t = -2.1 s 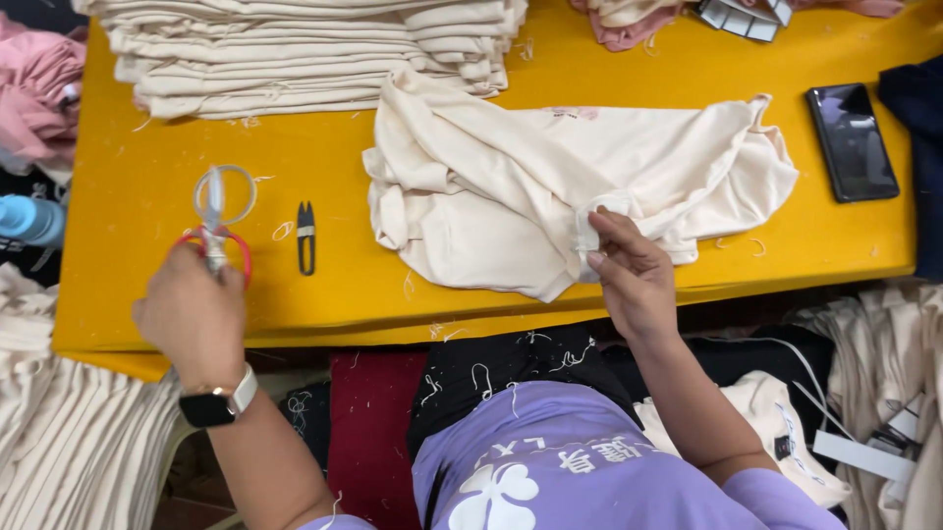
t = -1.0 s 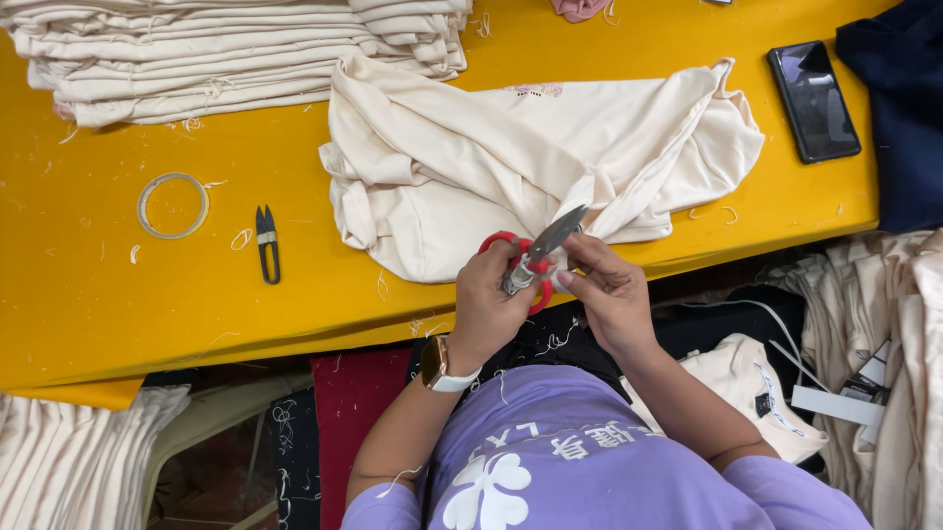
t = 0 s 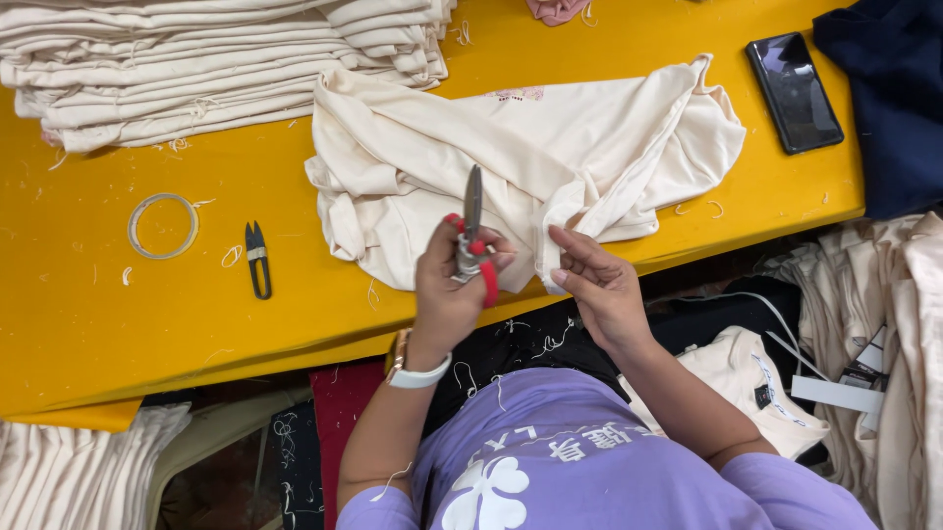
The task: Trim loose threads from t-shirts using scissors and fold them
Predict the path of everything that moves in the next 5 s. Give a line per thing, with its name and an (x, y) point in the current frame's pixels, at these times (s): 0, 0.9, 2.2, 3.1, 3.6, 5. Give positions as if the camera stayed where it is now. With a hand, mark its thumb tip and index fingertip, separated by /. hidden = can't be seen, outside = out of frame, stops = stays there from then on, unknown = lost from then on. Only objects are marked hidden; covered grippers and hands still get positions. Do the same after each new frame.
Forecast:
red-handled scissors: (470, 244) (489, 291) (530, 241) (477, 271) (492, 273) (473, 224)
left hand: (516, 260)/(495, 240) (478, 326)/(478, 294) (541, 261)/(529, 245) (440, 289)/(462, 263) (471, 304)/(480, 265) (524, 233)/(506, 221)
right hand: (552, 276)/(557, 231) (558, 269)/(570, 216) (550, 265)/(564, 219) (553, 264)/(567, 215) (565, 248)/(582, 193) (560, 246)/(576, 200)

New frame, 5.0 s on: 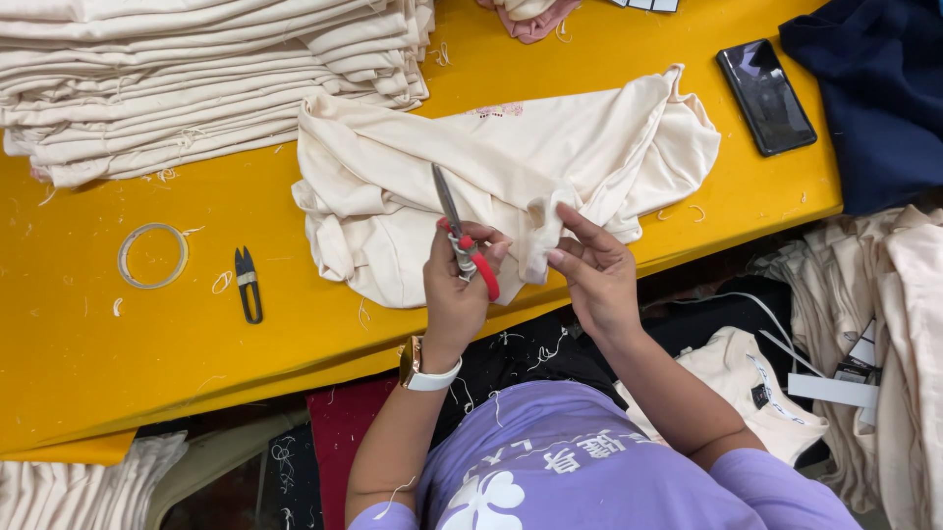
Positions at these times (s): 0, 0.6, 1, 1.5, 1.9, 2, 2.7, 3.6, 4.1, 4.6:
red-handled scissors: (460, 240) (506, 304) (520, 306) (525, 302) (533, 295) (534, 296) (536, 289) hidden hidden (490, 302)
cream t-shirt with small pink print: (498, 187) (496, 185) (495, 186) (494, 185) (495, 186) (495, 186) (495, 187) (513, 171) (512, 176) (501, 172)
left hand: (510, 247)/(492, 236) (514, 335)/(503, 311) (515, 338)/(507, 324) (521, 340)/(516, 321) (530, 333)/(524, 314) (530, 334)/(525, 314) (533, 328)/(529, 305) unknown

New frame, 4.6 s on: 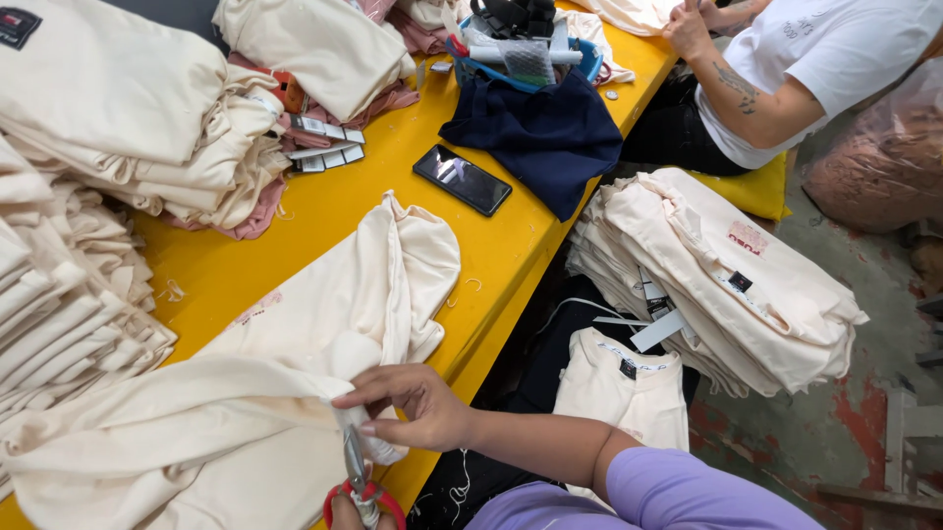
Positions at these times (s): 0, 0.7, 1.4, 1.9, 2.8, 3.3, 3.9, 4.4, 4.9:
red-handled scissors: (361, 487) (365, 463) (370, 460) (369, 459) (362, 451) (360, 449) (359, 454) (360, 450) (305, 456)
cream t-shirt with small pink print: (258, 400) (273, 393) (276, 392) (279, 388) (274, 392) (279, 384) (278, 387) (275, 390) (270, 396)
left hand: (379, 495)/(372, 476) (384, 497)/(365, 493) (390, 495)/(372, 482) (387, 494)/(372, 478) (386, 491)/(366, 470) (383, 490)/(366, 472) (383, 492)/(364, 479) (383, 490)/(365, 466) (363, 442)/(325, 436)
right hand: (360, 431)/(338, 401) (366, 418)/(345, 351) (379, 402)/(361, 349) (383, 395)/(365, 351) (373, 414)/(350, 358) (378, 411)/(357, 358) (377, 412)/(356, 359) (374, 420)/(351, 362) (386, 426)/(354, 394)

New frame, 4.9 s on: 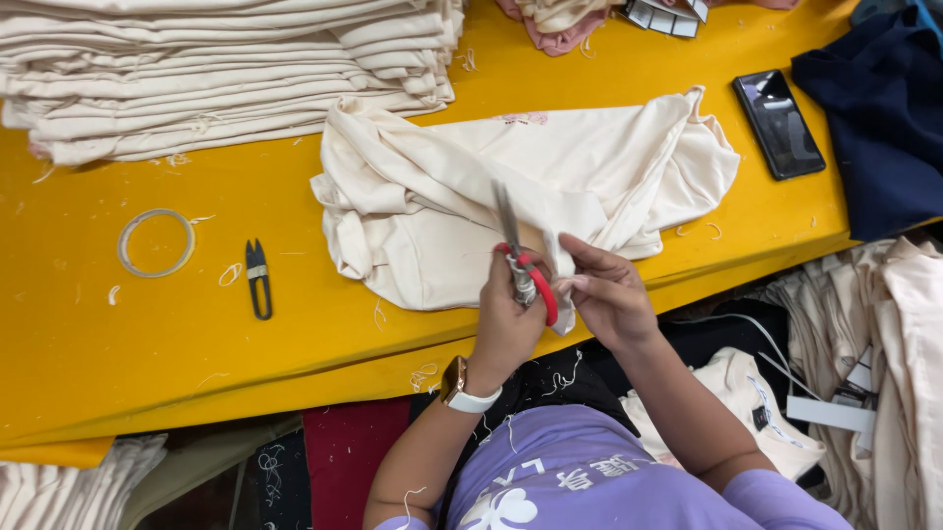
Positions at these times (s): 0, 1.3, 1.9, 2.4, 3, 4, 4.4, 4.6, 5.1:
red-handled scissors: (517, 261) (451, 326) (466, 337) (496, 361) (520, 341) (540, 332) (542, 329) (544, 327) (507, 306)
cream t-shirt with small pink print: (516, 196) (559, 219) (547, 217) stops
left hand: (567, 285)/(541, 258) (482, 357)/(469, 339) (477, 361)/(469, 349) (528, 388)/(508, 373) (527, 376)/(510, 357) (540, 369)/(531, 348) (540, 367)/(533, 347) (544, 365)/(535, 343) (551, 334)/(522, 302)
right hand: (574, 290)/(566, 245) (762, 53)/(780, 13) (604, 167)/(605, 134) (532, 315)/(531, 276) (558, 298)/(568, 258) (565, 304)/(582, 263) (564, 304)/(586, 259) (563, 306)/(588, 259) (558, 319)/(571, 272)

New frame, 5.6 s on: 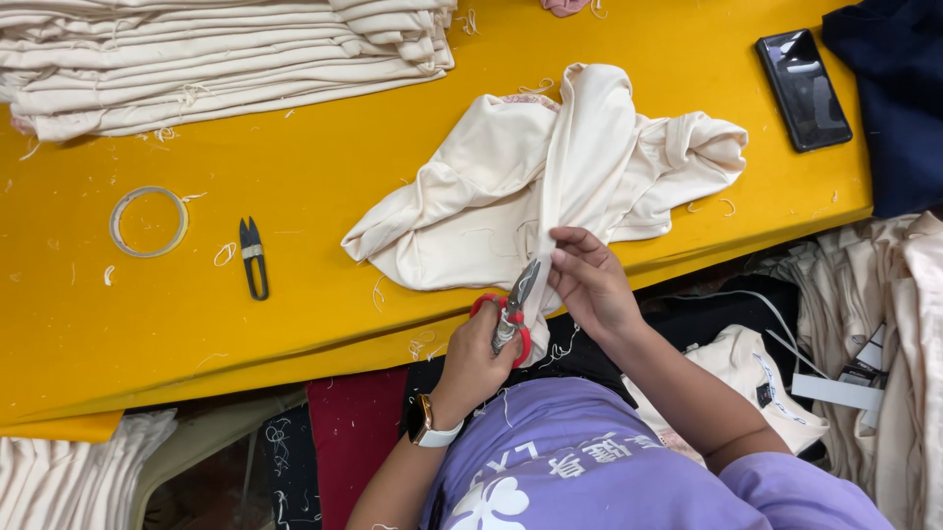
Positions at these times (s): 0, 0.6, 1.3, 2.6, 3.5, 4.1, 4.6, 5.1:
red-handled scissors: (511, 312) (511, 318) (539, 296) (547, 291) (565, 284) (574, 282) stops
left hand: (522, 334)/(508, 321) (524, 348)/(509, 328) (536, 328)/(530, 308) (541, 327)/(539, 307) (558, 324)/(555, 302) (567, 324)/(561, 304) stops
right hand: (558, 264)/(554, 235) (563, 253)/(575, 205) (572, 268)/(594, 215) (594, 255)/(608, 217) (602, 252)/(628, 199) (605, 254)/(633, 198) (614, 246)/(638, 202) (620, 246)/(644, 202)

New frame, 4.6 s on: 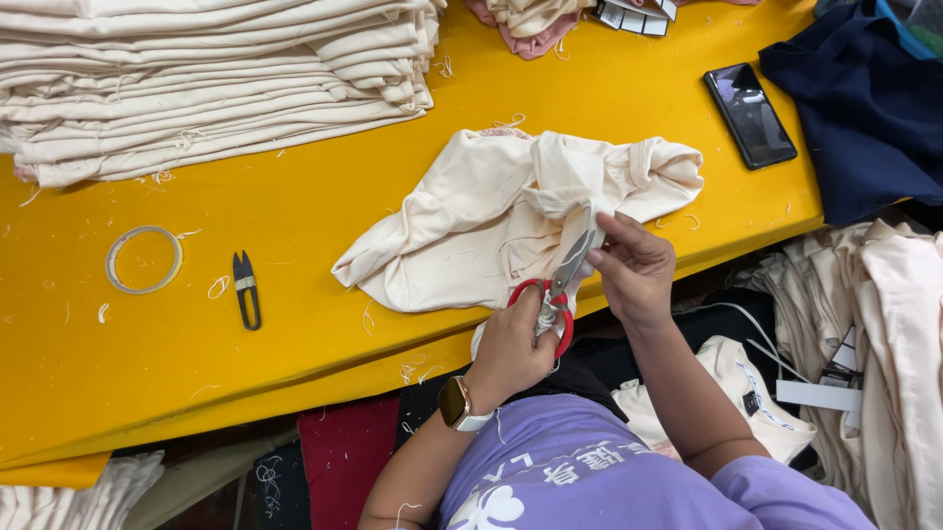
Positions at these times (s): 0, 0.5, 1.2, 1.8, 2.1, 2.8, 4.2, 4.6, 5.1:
red-handled scissors: (554, 293) (555, 291) (558, 290) (560, 289) (565, 285) (569, 281) (560, 267) (552, 267) (548, 269)
left hand: (547, 334)/(544, 313) (550, 333)/(548, 312) (549, 334)/(549, 313) (554, 333)/(551, 311) (560, 328)/(554, 303) (564, 324)/(556, 300) (563, 307)/(556, 284) (553, 309)/(554, 284) (546, 318)/(540, 291)
right hand: (590, 259)/(609, 216) (596, 258)/(614, 216) (600, 254)/(619, 212) (598, 256)/(621, 208) (587, 264)/(615, 202) (589, 263)/(618, 199) (578, 271)/(594, 218) (575, 260)/(577, 230) (577, 261)/(574, 233)

